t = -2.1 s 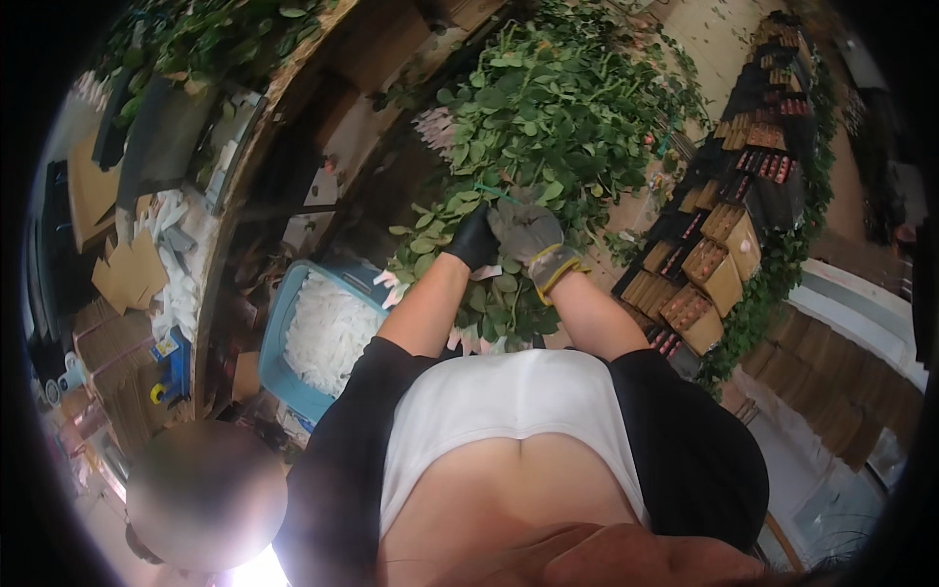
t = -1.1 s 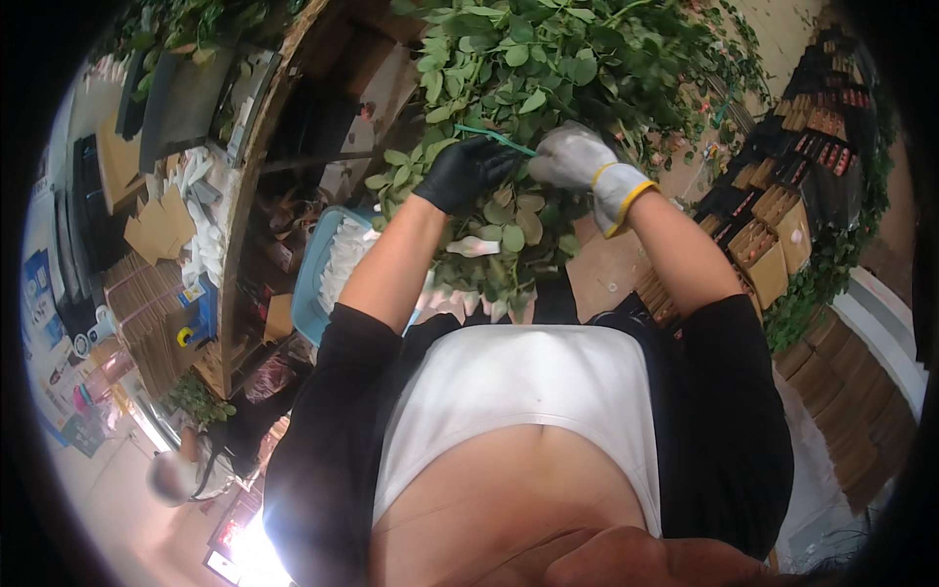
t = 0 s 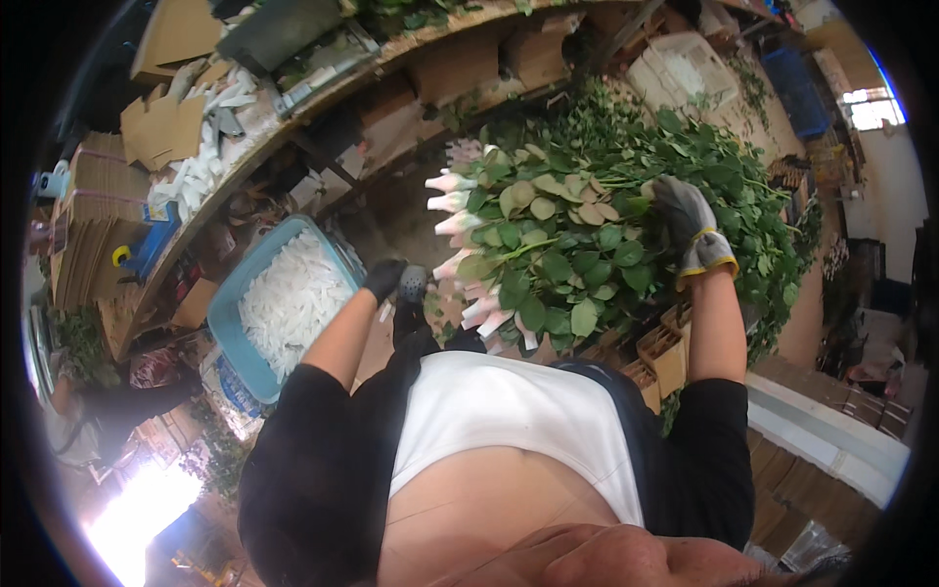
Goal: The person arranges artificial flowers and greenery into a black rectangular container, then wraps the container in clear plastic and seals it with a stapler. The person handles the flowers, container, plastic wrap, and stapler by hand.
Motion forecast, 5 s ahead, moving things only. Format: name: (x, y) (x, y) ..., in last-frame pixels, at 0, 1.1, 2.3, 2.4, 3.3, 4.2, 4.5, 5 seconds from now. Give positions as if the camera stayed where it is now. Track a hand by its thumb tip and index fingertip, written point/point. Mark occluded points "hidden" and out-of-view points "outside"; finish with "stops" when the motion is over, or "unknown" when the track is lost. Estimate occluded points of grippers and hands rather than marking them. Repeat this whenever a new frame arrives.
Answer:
rose bundle with green tie: (616, 235) hidden outside outside outside stops

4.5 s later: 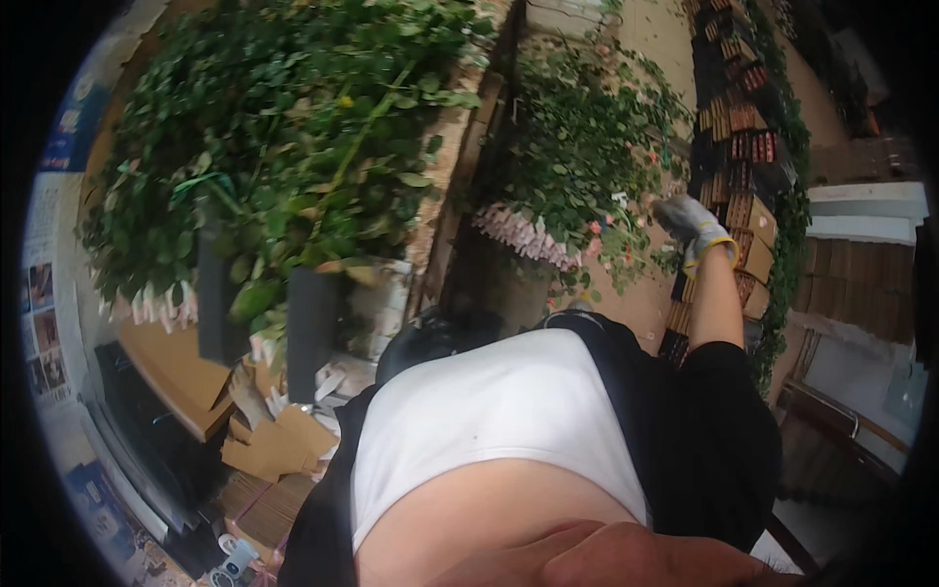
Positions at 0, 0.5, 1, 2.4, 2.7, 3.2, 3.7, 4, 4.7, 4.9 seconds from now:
rose bundle with blue tie: (565, 154) (565, 154) (562, 168) outside hidden (123, 163) (157, 180) (182, 153) stops
blue tie strap: hidden hidden hidden outside outside (290, 79) (226, 166) (226, 166) hidden hidden
left hand: (409, 319)/(426, 306) (465, 364)/(447, 348) (465, 372)/(445, 359) (617, 178)/(609, 107) unknown
right hand: (653, 202)/(655, 210) (572, 184)/(574, 184) (550, 187)/(550, 182) unknown

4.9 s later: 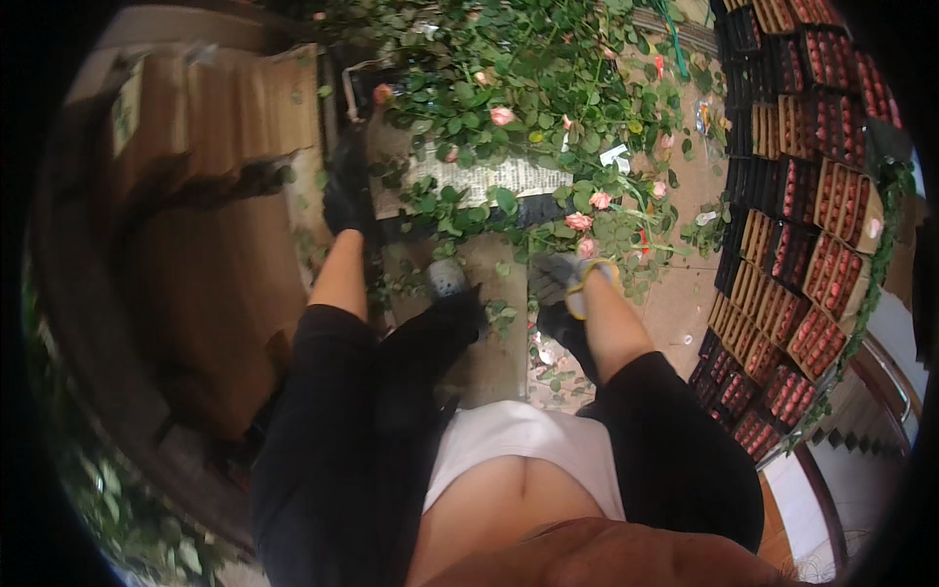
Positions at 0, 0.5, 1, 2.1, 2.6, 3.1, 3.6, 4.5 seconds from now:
black fertilizer bag: (477, 179) (500, 96) outside (476, 122) (453, 151) (469, 147) (494, 141) (497, 146)
left hand: (364, 189)/(335, 175) outside unknown
right hand: (536, 258)/(529, 271) (637, 120)/(628, 115) (761, 74)/(753, 65) (543, 211)/(547, 198) (466, 189)/(479, 177) (400, 111)/(393, 85) (578, 93)/(581, 84) (411, 208)/(385, 195)

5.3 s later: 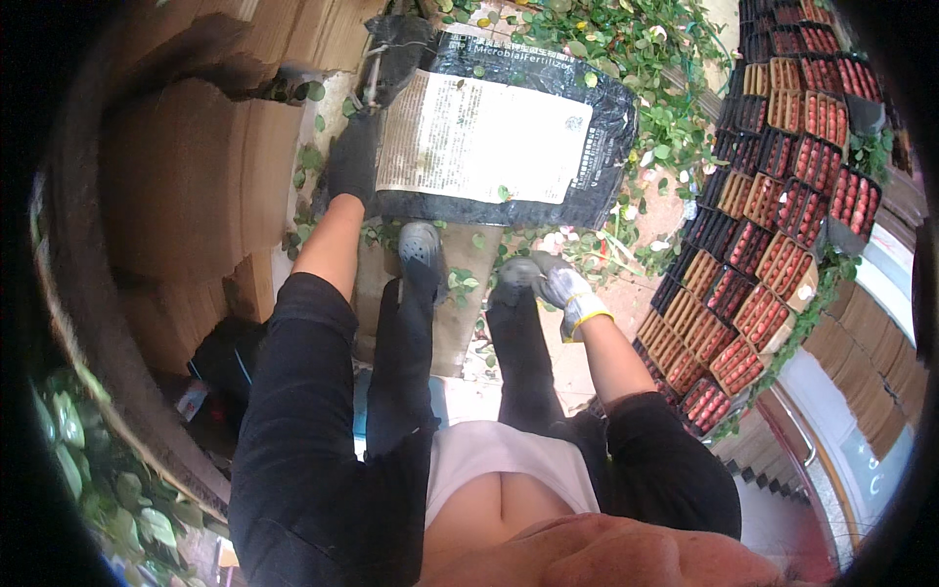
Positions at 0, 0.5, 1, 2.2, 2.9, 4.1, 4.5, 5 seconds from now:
black fertilizer bag: (491, 132) (459, 134) stops
small brown cardboard sheets: hidden hidden (225, 547) (225, 547) (225, 547) (213, 523) (214, 534) (198, 530)
left hand: (381, 156)/(377, 120) (402, 390)/(395, 370) outside (192, 529)/(168, 522) (195, 517)/(168, 513) (216, 504)/(195, 510) (250, 535)/(250, 549) (220, 520)/(220, 518)
right hand: (538, 277)/(535, 261) (567, 279)/(567, 251) (326, 449)/(288, 405) (124, 531)/(117, 521) (125, 522)/(115, 512) unknown

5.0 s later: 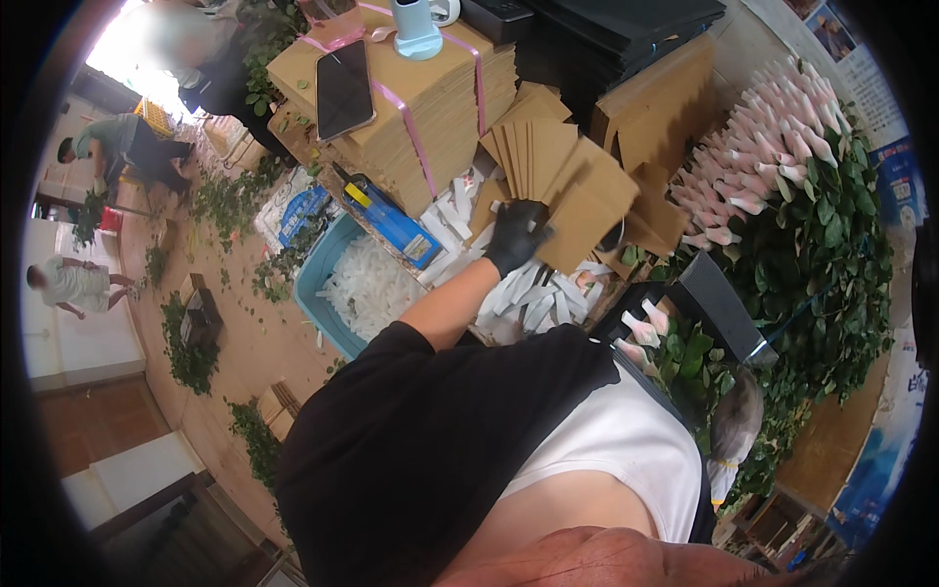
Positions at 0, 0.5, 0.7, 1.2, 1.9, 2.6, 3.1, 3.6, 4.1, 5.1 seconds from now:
blue tie strap: (800, 308) (800, 308) (800, 308) (800, 308) (800, 308) (800, 308) (800, 308) (800, 308) (800, 308) (830, 285)
small brown cardboard sheets: (565, 183) (569, 230) stops
small pale cutter: hidden (465, 176) (459, 184) (464, 191) (722, 377) (744, 383) (758, 387) (817, 313) (828, 268) hidden
bunch of white foam bud sleeves: (536, 298) (536, 298) (536, 298) (536, 298) (438, 301) (423, 317) hidden hidden hidden hidden
left hand: (540, 221)/(531, 203) (472, 179)/(464, 182) (464, 192)/(450, 194) (464, 212)/(454, 206) (414, 320)/(399, 300) (480, 353)/(470, 341) (507, 372)/(516, 358) (645, 338)/(661, 333) (753, 180)/(788, 179) (641, 256)/(661, 229)
right hand: (742, 391)/(746, 374) (738, 403)/(746, 388) (746, 396)/(759, 374) (696, 369)/(698, 346) (704, 357)/(715, 335) (723, 355)/(725, 332) (767, 385)/(765, 366) (811, 307)/(801, 309) (824, 272)/(812, 281) (838, 298)/(839, 296)

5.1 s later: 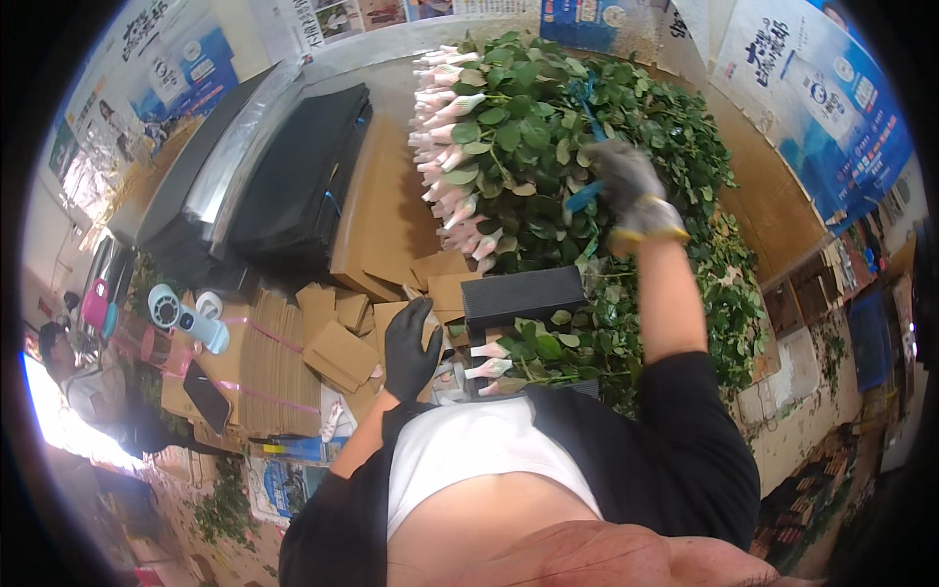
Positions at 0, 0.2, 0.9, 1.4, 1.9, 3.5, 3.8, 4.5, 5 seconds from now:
blue tie strap: (590, 161) (765, 201) hidden hidden hidden hidden hidden hidden hidden
single pink rose stem: hidden hidden hidden (548, 101) (550, 148) (573, 358) (573, 358) hidden hidden
single pink rose stem: hidden hidden hidden hidden hidden (609, 221) (744, 201) (570, 228) (601, 296)
left hand: (433, 334)/(424, 307) (429, 363)/(422, 340) (487, 371)/(492, 354) (494, 381)/(505, 355) (488, 372)/(500, 344) (534, 294)/(540, 253) (464, 242)/(464, 207) (457, 279)/(461, 246) (484, 358)/(496, 324)
right hand: (604, 160)/(605, 155) (804, 281)/(811, 264) (673, 362)/(672, 358) (572, 127)/(565, 109) (557, 153)/(554, 148) (627, 220)/(627, 188) (750, 195)/(755, 172) (598, 291)/(595, 264) (616, 284)/(612, 269)

